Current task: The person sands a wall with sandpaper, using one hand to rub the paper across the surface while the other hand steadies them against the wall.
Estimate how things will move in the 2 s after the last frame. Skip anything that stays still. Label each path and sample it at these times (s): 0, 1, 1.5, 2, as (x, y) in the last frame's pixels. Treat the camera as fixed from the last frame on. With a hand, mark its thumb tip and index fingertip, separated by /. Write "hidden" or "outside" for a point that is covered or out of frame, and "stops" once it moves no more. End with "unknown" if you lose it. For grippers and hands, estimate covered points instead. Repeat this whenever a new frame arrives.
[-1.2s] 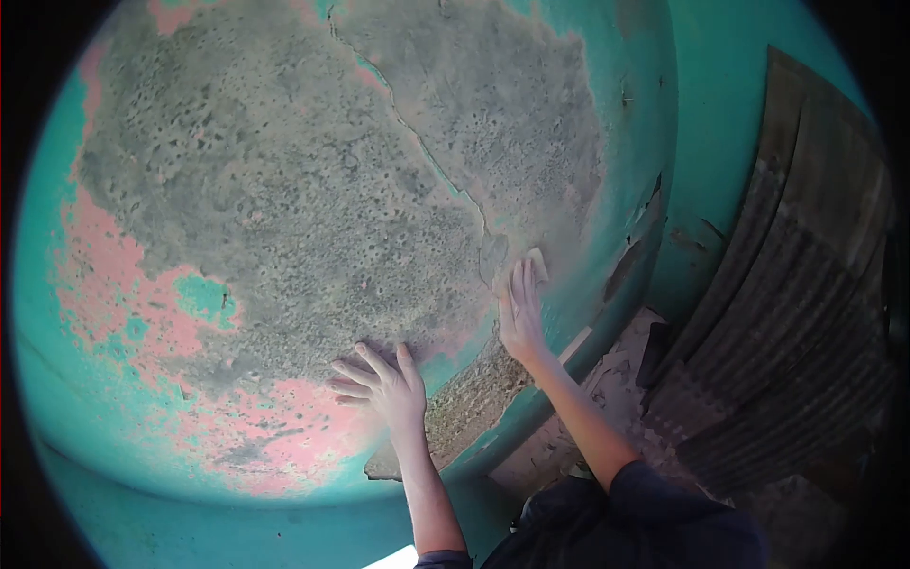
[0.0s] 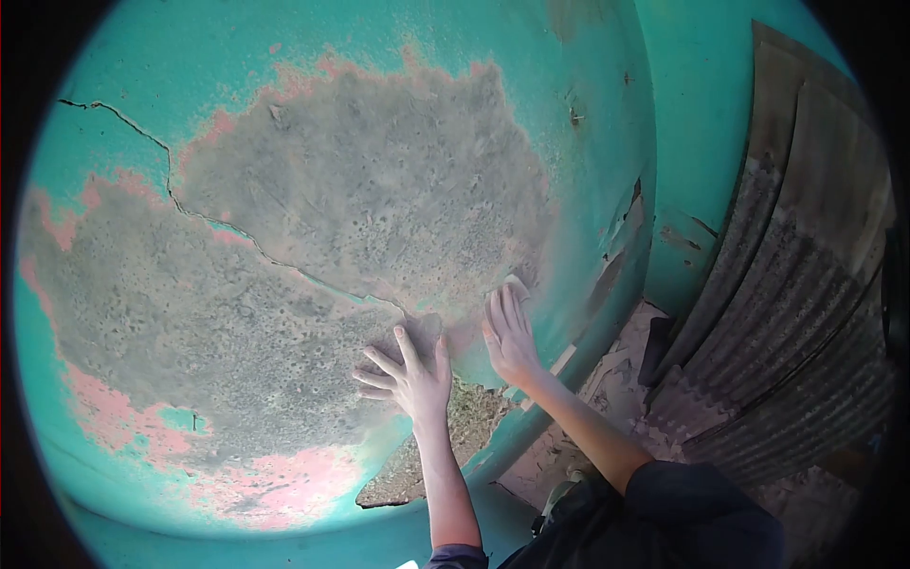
small piece of sandpaper: (513, 290) (417, 251) (397, 348) (333, 405)
right hand: (487, 327)/(497, 293) (420, 317)/(395, 272) (405, 402)/(374, 372) (362, 443)/(324, 421)

